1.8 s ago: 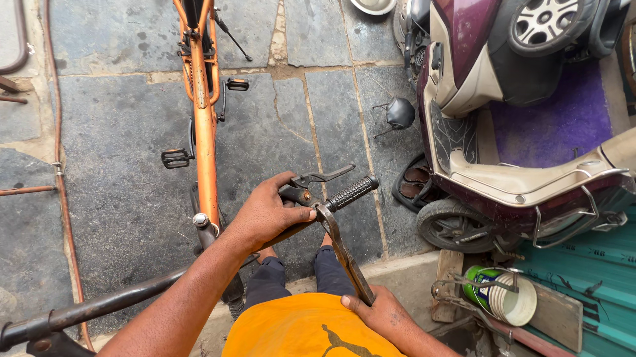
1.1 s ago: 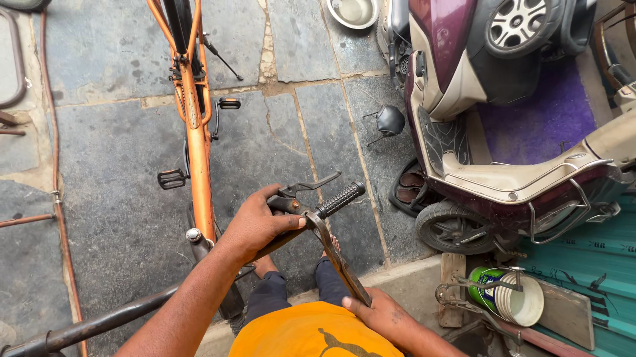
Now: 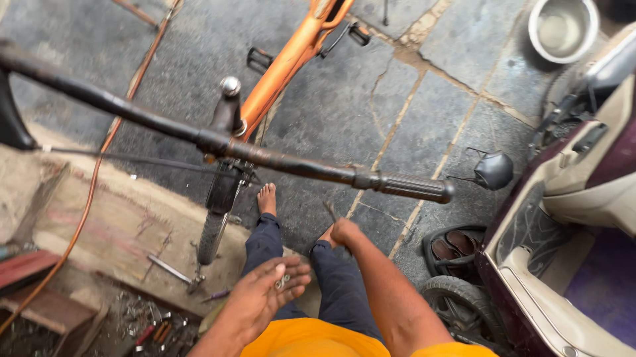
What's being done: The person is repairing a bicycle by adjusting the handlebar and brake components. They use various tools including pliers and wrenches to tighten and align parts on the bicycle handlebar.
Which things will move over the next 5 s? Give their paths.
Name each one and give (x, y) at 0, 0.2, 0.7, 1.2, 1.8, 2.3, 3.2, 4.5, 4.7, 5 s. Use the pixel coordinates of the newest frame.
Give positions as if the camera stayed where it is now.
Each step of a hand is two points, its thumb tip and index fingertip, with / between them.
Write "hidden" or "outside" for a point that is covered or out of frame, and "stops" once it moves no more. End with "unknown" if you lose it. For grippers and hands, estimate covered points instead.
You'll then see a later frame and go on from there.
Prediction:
long metal pliers: (332, 213) (326, 196) (285, 168) stops
black brake lever: hidden hidden hidden (336, 177) (341, 203) (340, 203) (333, 191) (336, 206) (339, 209) (347, 202)
small metal bolt: (281, 283) (287, 266) (303, 261) (372, 239) (359, 193) (357, 190) hidden hidden hidden hidden
small metal nut: (287, 278) (294, 263) hidden hidden hidden hidden hidden hidden hidden hidden
left hand: (282, 267)/(297, 261) (282, 255)/(295, 251) (302, 246)/(316, 228) (348, 196)/(344, 177) (352, 216)/(355, 184) (355, 218)/(355, 185) (344, 206)/(345, 178) (330, 213)/(344, 182) (326, 210)/(349, 189) (305, 191)/(328, 191)
right hand: (334, 229)/(338, 225) (321, 225)/(329, 216) (308, 260)/(306, 248) (386, 255)/(386, 239) (365, 199)/(370, 188) (362, 205)/(361, 189) (347, 196)/(356, 165) (375, 185)/(386, 153) (362, 263)/(385, 218) (371, 230)/(375, 208)

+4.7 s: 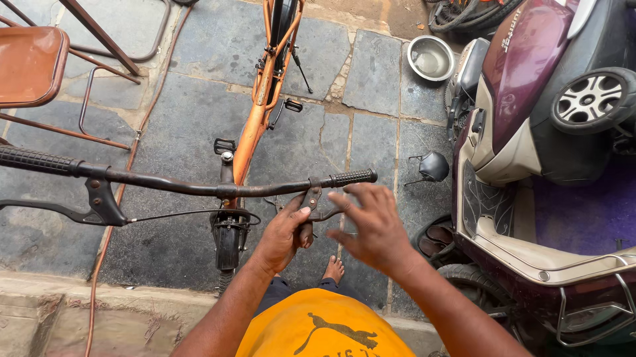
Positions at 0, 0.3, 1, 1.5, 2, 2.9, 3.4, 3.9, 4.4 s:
black brake lever: (313, 207) (313, 194) (313, 206) (312, 207) (312, 206) (312, 207) (315, 207) (315, 202) (317, 199)
left hand: (305, 209)/(315, 195) (287, 196)/(301, 196) (305, 193)/(313, 191) (305, 198)/(316, 193) (313, 202)/(318, 193) (322, 210)/(318, 210) (318, 208)/(314, 208) (314, 207)/(313, 202) (313, 206)/(315, 199)
right hand: (333, 224)/(333, 191) (331, 204)/(327, 189) (333, 217)/(329, 206) (318, 202)/(321, 180) (319, 203)/(321, 181) (318, 195)/(324, 190) (327, 185)/(329, 177) (328, 200)/(328, 179) (331, 197)/(329, 179)

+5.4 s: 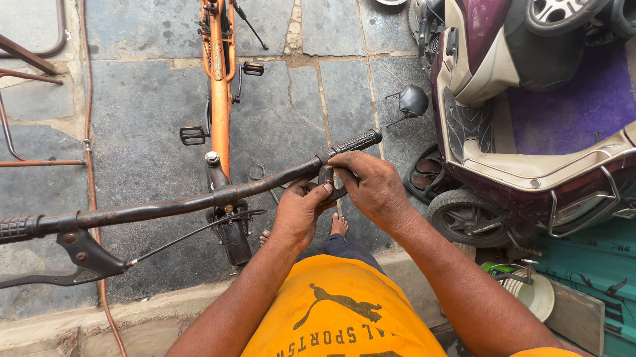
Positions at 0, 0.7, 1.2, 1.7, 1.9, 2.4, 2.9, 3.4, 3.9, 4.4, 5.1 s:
black brake lever: (329, 187) (328, 185) (330, 184) (329, 184) (318, 160) (312, 145) (305, 134) (303, 132) (306, 135) (312, 141) (308, 138)
black handlebar of the orange bicycle: (226, 195) (227, 197) (226, 196) (231, 201) (231, 197) (247, 190) (211, 201) (201, 201) (205, 202) (211, 203) (201, 203)
left hand: (327, 186)/(324, 178) (325, 186)/(325, 181) (323, 186)/(324, 178) (318, 183)/(326, 182) (317, 184)/(298, 172) (302, 128)/(308, 148) (293, 124)/(302, 144) (293, 125)/(304, 147) (298, 128)/(305, 146) (303, 141)/(303, 138) (306, 154)/(302, 133)
right hand: (337, 170)/(333, 161) (341, 182)/(329, 164) (337, 163)/(339, 136) (346, 203)/(328, 164) (336, 162)/(328, 151) (325, 126)/(328, 110) (293, 161)/(296, 153) (286, 163)/(284, 154) (288, 166)/(290, 156) (335, 160)/(332, 155) (325, 157)/(326, 150)

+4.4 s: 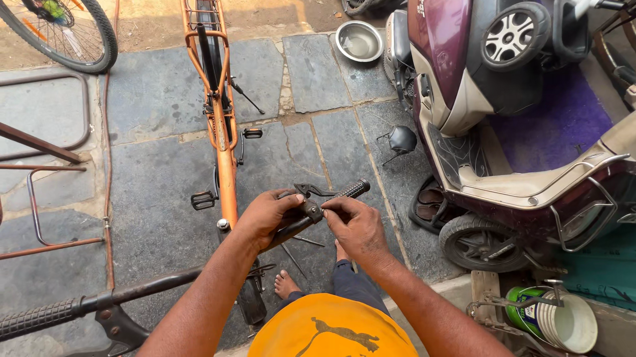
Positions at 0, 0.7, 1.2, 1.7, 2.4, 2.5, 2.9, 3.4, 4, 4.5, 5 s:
black brake lever: (308, 196) (303, 195) (304, 197) (306, 196) (306, 197) (307, 197) (308, 196) (334, 236) (328, 238) (325, 232) (325, 232)
black handlebar of the orange bicycle: (224, 266) (215, 268) (218, 266) (220, 266) (220, 267) (220, 267) (222, 264) (236, 258) (246, 257) stops
left hand: (300, 199)/(300, 195) (303, 210)/(298, 191) (304, 210)/(301, 192) (305, 211)/(302, 193) (306, 210)/(303, 194) (305, 210)/(303, 194) (306, 212)/(306, 194) (308, 241)/(326, 221) (307, 291)/(304, 288) (343, 314)/(335, 312) outside
right hand: (328, 213)/(325, 209) (319, 211)/(319, 204) (313, 216)/(323, 215) (314, 213)/(327, 219) (314, 215)/(328, 219) (315, 218)/(327, 216) (317, 214)/(326, 222) (358, 214)/(348, 216) (356, 227)/(346, 224) (362, 219)/(341, 219) (364, 246)/(359, 246)

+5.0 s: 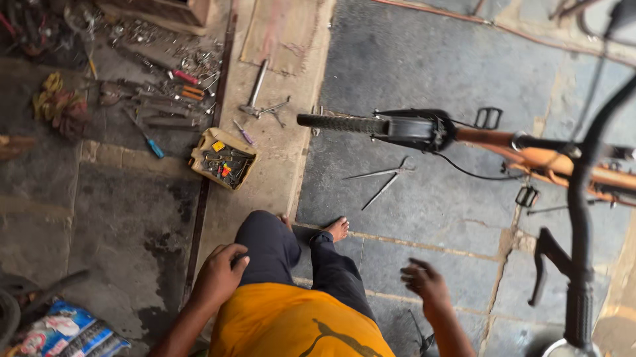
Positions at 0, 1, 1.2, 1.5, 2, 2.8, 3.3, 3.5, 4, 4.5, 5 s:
black brake lever: (547, 254) (547, 254) (547, 254) (547, 254) (547, 254) (547, 254) (525, 264) (521, 255) (537, 264) (540, 265) (518, 259)
black handlebar of the orange bicycle: (588, 154) (588, 154) (588, 154) (588, 154) (588, 154) (574, 160) (578, 157) (576, 157) (578, 156) stops
small steel wrench: (278, 118) (253, 98) (254, 99) hidden hidden (517, 314) hidden hidden hidden hidden outside
left hand: (248, 259)/(243, 248) (227, 195)/(217, 192) (228, 186)/(220, 185) (235, 190)/(228, 189) (321, 260)/(323, 262) (454, 264)/(465, 254) (506, 255)/(515, 252) (506, 249)/(529, 246) (534, 250)/(539, 258) (523, 251)/(535, 258) (506, 269)/(513, 268)
right hand: (414, 267)/(409, 260) (282, 127)/(286, 122) (283, 124)/(287, 122) (287, 150)/(291, 151) (344, 262)/(341, 266) (581, 272)/(547, 258) (582, 269)/(556, 257) (579, 267)/(557, 257) (577, 265)/(557, 259) (578, 265)/(560, 261) (578, 262)/(563, 261)

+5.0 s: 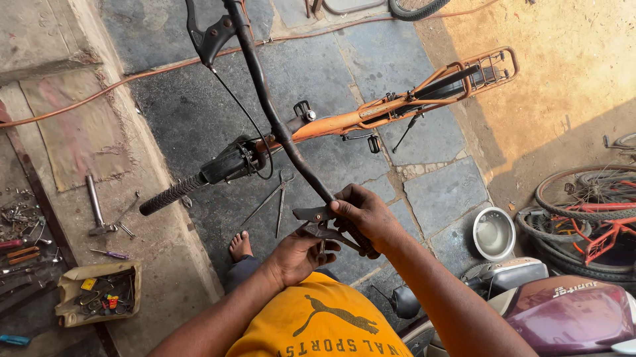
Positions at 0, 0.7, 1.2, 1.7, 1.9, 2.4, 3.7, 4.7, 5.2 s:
small steel wrench: (322, 248) (343, 256) (336, 218) (357, 214) (352, 210) (354, 210) hidden hidden (335, 193)
left hand: (320, 232)/(328, 226) (320, 230)/(333, 220) (318, 210)/(322, 212) (327, 207)/(329, 214) (328, 208)/(331, 215) (335, 213)/(337, 221) (331, 215)/(315, 218) (325, 220)/(292, 208) (330, 219)/(314, 222)
right hand: (332, 202)/(337, 203) (350, 222)/(331, 225) (351, 217)/(337, 220) (355, 212)/(351, 219) (355, 211)/(353, 217) (350, 210)/(347, 216) (306, 236)/(320, 242) (302, 246)/(305, 250) (338, 181)/(331, 181)

